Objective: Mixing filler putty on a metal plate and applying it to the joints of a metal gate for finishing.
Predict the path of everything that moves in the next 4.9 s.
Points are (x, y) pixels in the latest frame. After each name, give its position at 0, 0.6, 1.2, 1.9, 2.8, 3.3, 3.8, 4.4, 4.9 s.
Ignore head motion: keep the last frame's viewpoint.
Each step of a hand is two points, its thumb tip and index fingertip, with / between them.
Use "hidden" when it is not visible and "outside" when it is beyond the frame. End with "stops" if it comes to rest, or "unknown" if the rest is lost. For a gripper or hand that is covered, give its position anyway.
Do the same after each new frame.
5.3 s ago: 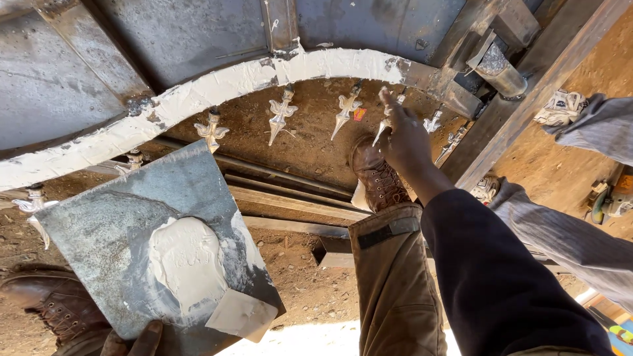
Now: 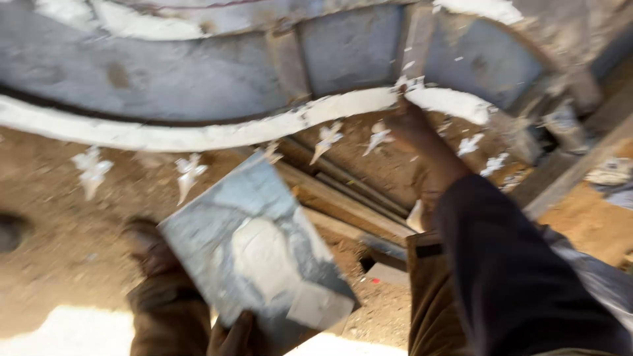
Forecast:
square metal mixing plate with putty: (259, 255) (257, 235) (257, 248) (254, 243) (223, 223) (188, 204) outside hidden hidden
small white putty spreader: (319, 306) (318, 286) (315, 292) (312, 290) (307, 256) (274, 239) outside hidden hidden
left hand: (248, 312)/(245, 301) (247, 292)/(244, 285) (249, 298)/(240, 288) (249, 299)/(239, 290) (234, 280)/(233, 277) (198, 270)/(207, 253) outside unknown
right hand: (382, 125)/(403, 81) (351, 232)/(317, 230) (419, 137)/(424, 116) (386, 115)/(397, 72) (370, 284)/(382, 260) unknown

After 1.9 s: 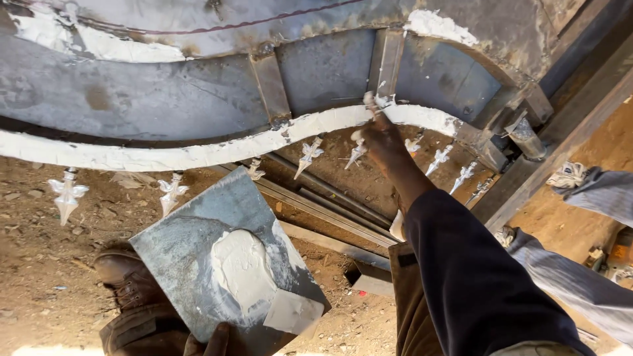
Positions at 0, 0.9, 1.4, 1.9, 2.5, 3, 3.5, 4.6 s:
square metal mixing plate with putty: (231, 267) (198, 248) (160, 231) outside hidden hidden hidden hidden
small white putty spreader: (293, 312) (285, 277) (250, 261) outside hidden hidden hidden hidden
left hand: (227, 327)/(217, 318) (210, 307)/(210, 304) (170, 299)/(181, 281) outside unknown
right hand: (356, 136)/(365, 96) (347, 301)/(358, 276) unknown

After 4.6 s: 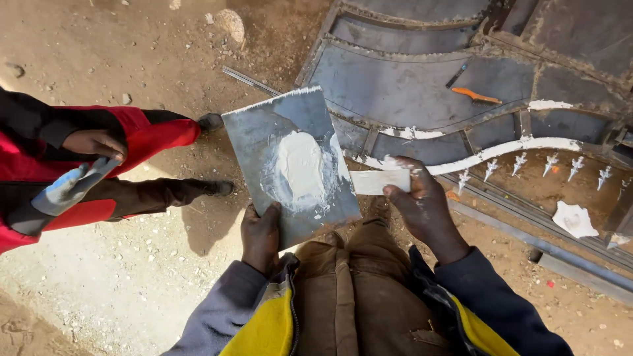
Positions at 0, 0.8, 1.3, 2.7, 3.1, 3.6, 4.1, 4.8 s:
square metal mixing plate with putty: (293, 166) (308, 146) (267, 200) (275, 210) (275, 213) (273, 201) (275, 211) (276, 208)
small white putty spreader: (380, 182) (304, 164) (334, 153) (335, 162) (332, 161) (331, 153) (333, 145) (333, 145)
left hand: (280, 200)/(274, 205) (288, 164)/(286, 167) (260, 212)/(258, 214) (264, 221)/(264, 225) (263, 225)/(262, 227) (264, 213)/(263, 213) (264, 223)/(264, 224) (265, 218)/(264, 221)
right hand: (385, 189)/(395, 160) (310, 162)/(309, 163) (335, 156)/(338, 154) (335, 164)/(339, 162) (330, 161)/(337, 162) (330, 152)/(334, 153) (334, 146)/(339, 144) (338, 153)/(331, 145)

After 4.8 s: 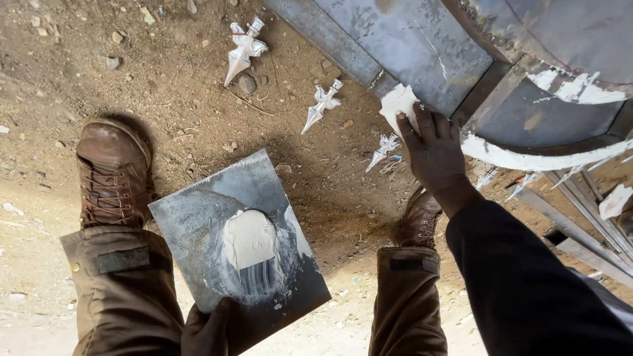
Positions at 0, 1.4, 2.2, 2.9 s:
small white putty spreader: (402, 111) (397, 96) (431, 131) (386, 97)
right hand: (412, 138)/(399, 115) (408, 112)/(400, 88) (454, 152)/(436, 125) (369, 102)/(386, 104)

